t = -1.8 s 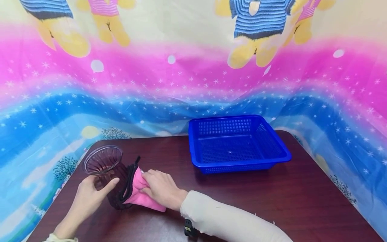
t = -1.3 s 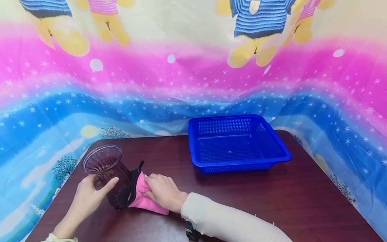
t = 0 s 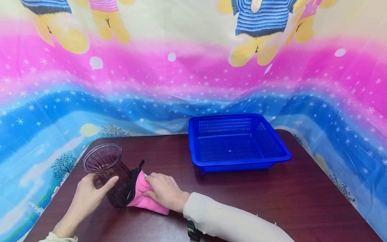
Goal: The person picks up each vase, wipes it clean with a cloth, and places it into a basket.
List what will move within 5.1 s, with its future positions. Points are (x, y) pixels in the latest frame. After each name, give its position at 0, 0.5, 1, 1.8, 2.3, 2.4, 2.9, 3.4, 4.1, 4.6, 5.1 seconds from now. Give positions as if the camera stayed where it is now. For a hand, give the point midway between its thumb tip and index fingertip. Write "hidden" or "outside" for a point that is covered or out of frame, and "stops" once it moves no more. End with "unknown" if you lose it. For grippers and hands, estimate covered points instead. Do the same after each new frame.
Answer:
pink cloth with black trim: (141, 192) (137, 188) (133, 184) (135, 185) (140, 190) (141, 191) (144, 194) stops
right hand: (147, 191) (143, 186) (140, 183) (141, 185) (146, 189) (148, 190) (150, 194) stops

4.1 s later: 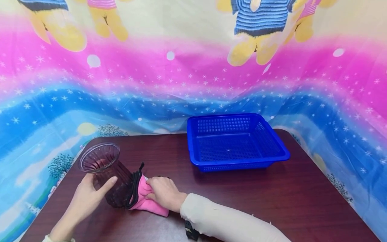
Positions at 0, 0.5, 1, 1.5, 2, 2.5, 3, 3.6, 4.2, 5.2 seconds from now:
pink cloth with black trim: (143, 194) (143, 194) (143, 194) (143, 195) (142, 195) (143, 195) (142, 195) (142, 195) (137, 188) (130, 175)

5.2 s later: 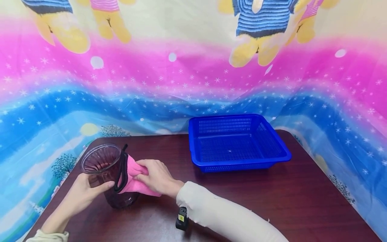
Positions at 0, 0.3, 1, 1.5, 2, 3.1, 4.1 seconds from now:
pink cloth with black trim: (132, 175) (134, 179) (141, 190) (142, 194) (142, 193) (136, 181) (132, 178)
right hand: (135, 172) (136, 175) (146, 190) (148, 193) (145, 190) (137, 174) (134, 173)

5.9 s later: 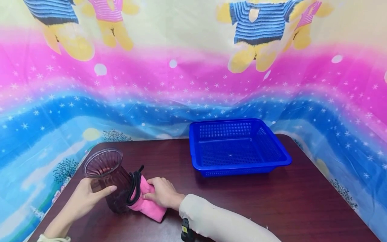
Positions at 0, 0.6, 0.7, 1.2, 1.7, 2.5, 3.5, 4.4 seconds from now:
pink cloth with black trim: (143, 197) (143, 195) (142, 194) (136, 186) (131, 179) (134, 182) (142, 194) (142, 193)
right hand: (145, 195) (143, 192) (143, 191) (137, 181) (133, 174) (134, 179) (142, 192) (142, 192)

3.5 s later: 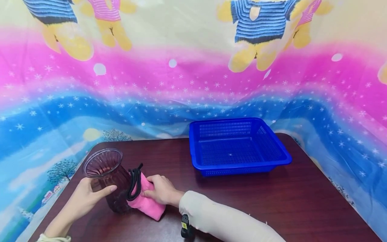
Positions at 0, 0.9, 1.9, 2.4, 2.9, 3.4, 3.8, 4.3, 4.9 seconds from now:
pink cloth with black trim: (143, 194) (142, 193) (135, 183) (133, 179) (137, 185) (141, 191) stops
right hand: (143, 192) (143, 192) (135, 178) (133, 176) (137, 181) (141, 188) stops

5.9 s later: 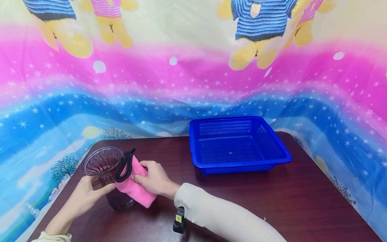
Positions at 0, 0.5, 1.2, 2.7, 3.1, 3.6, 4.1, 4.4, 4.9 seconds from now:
pink cloth with black trim: (133, 179) (132, 178) (136, 183) (142, 192) (142, 191) (140, 188) (136, 182) (133, 179) (132, 179)
right hand: (133, 173) (133, 172) (136, 178) (142, 188) (142, 188) (140, 185) (136, 177) (134, 173) (132, 172)

